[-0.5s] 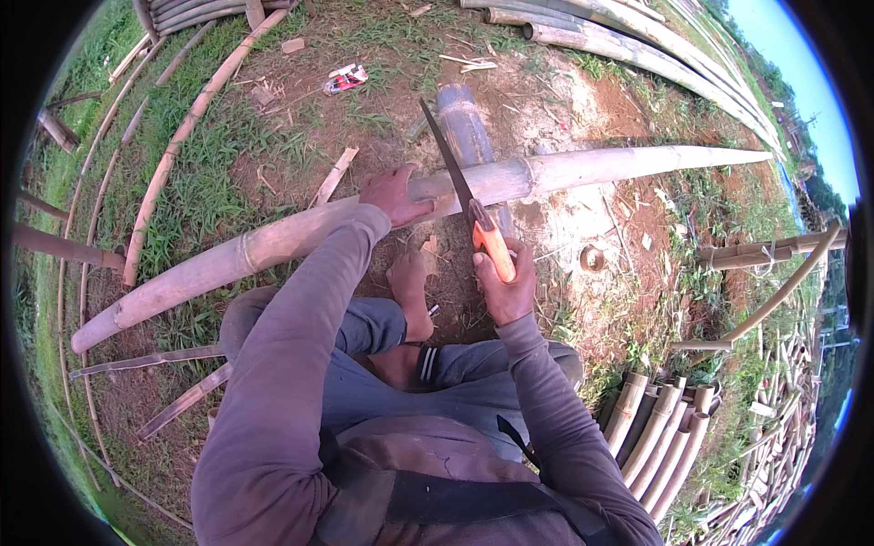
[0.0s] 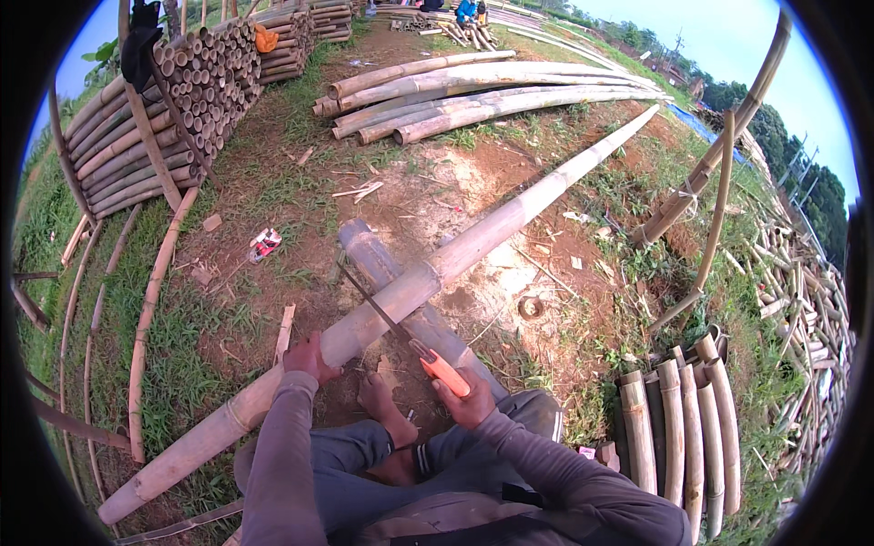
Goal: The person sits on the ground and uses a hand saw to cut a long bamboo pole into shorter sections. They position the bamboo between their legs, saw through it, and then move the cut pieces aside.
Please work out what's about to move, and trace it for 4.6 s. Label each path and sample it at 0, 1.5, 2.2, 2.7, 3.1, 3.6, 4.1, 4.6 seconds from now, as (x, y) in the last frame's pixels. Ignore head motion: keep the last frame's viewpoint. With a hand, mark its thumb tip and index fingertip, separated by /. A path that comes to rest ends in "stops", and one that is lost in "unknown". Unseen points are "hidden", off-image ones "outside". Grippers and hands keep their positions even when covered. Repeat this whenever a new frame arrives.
hand saw with orange handle: (407, 337) (391, 305) (431, 359) (385, 313) (429, 359) (401, 330) (382, 308) (375, 300)
right hand: (433, 386)/(442, 375) (412, 347)/(419, 343) (462, 388)/(464, 385) (415, 344)/(417, 331) (462, 389)/(467, 381) (438, 365)/(444, 358) (412, 340)/(419, 334) (404, 322)/(411, 320)

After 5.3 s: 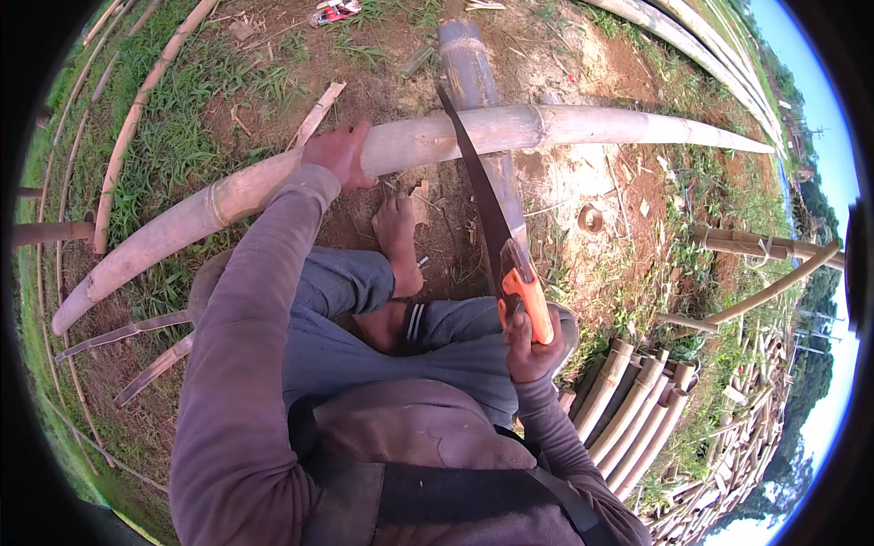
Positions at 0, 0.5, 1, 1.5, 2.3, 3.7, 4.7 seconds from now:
hand saw with orange handle: (501, 243) (493, 210) (538, 292) (496, 208) (495, 201) (479, 142) (499, 234)
right hand: (517, 307)/(522, 296) (509, 272)/(516, 265) (566, 372)/(573, 356) (513, 275)/(522, 267) (510, 266)/(518, 260) (498, 208)/(506, 206) (512, 287)/(522, 280)

